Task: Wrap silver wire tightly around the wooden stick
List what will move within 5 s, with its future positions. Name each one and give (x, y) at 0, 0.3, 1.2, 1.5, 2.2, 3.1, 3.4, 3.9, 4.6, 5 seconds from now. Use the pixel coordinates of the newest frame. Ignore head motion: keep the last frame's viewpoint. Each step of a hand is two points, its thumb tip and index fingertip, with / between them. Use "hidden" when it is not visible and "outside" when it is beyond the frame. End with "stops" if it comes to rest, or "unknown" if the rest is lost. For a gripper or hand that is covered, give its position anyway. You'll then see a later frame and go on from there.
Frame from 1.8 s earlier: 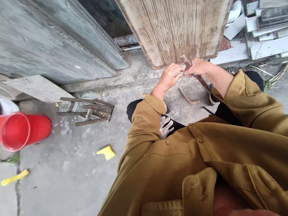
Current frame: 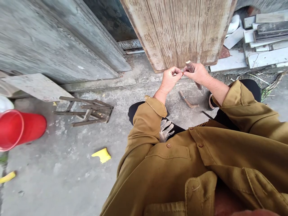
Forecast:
reddish-brown wooden stick: (194, 76) (194, 76) (194, 81) (194, 79) (192, 79) (194, 79) (193, 79) (194, 80) (194, 81) (197, 82)
left hand: (183, 71)/(181, 74) (185, 71)/(182, 75) (183, 70)/(183, 72) (178, 70)/(179, 70) (180, 71)/(180, 71) (180, 76)/(181, 78) (179, 76)/(179, 79) stops

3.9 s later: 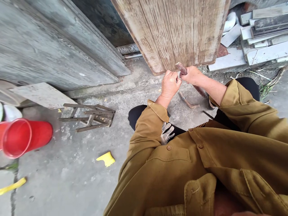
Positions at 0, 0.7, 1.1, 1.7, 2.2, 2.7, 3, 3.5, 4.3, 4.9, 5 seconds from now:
reddish-brown wooden stick: (193, 81) (192, 82) (195, 82) (197, 85) (199, 87) (198, 89) (198, 88) (195, 85) (197, 82) (194, 83) (197, 86)
thin silver wire: (180, 75) (181, 78) (181, 78) (184, 78) (185, 87) (183, 88) (183, 86) (182, 88) (182, 90) (181, 84) (183, 84)
left hand: (178, 77)/(178, 81) (177, 78)/(177, 82) (177, 77)/(177, 81) (177, 78)/(178, 75) (183, 85)/(181, 88) (184, 86)/(179, 90) (178, 82)/(180, 85) (182, 88)/(183, 92) (181, 88)/(180, 91) (180, 83)/(180, 90) (178, 79)/(179, 87)
right hand: (180, 78)/(183, 78) (178, 79)/(181, 77) (179, 80)/(182, 78) (180, 79)/(185, 80) (181, 87)/(186, 87) (180, 89)/(183, 89) (181, 88)/(184, 89) (186, 91)/(188, 90) (184, 91)/(185, 90) (183, 87)/(185, 87) (182, 86)/(184, 87)

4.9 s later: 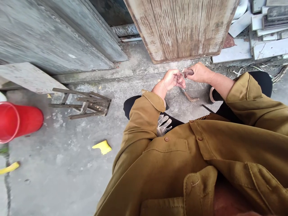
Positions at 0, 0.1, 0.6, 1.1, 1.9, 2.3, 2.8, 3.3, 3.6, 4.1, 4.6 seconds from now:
reddish-brown wooden stick: (197, 74) (200, 77) (201, 77) (201, 78) (201, 74) (200, 76) (210, 69) (209, 67) (207, 70) (207, 69) (206, 71)
thin silver wire: (184, 74) (186, 73) (186, 72) (187, 73) (192, 70) (195, 71) (201, 70) (203, 65) (202, 63) (203, 64) (201, 65)
left hand: (182, 72)/(181, 80) (181, 68)/(181, 77) (180, 72)/(182, 75) (181, 71)/(182, 75) (182, 61)/(183, 65) (187, 75)/(191, 69) (186, 76)/(188, 67) (183, 70)/(187, 66) (185, 71)/(190, 69) (186, 72)/(190, 72) (187, 76)/(187, 78)
right hand: (185, 76)/(187, 78) (184, 76)/(186, 77) (184, 74)/(186, 74) (183, 73)/(187, 73) (185, 60)/(189, 65) (183, 56)/(188, 66) (193, 73)/(197, 67) (191, 61)/(195, 60) (191, 58)/(196, 58) (191, 57)/(196, 58) (189, 51)/(190, 61)

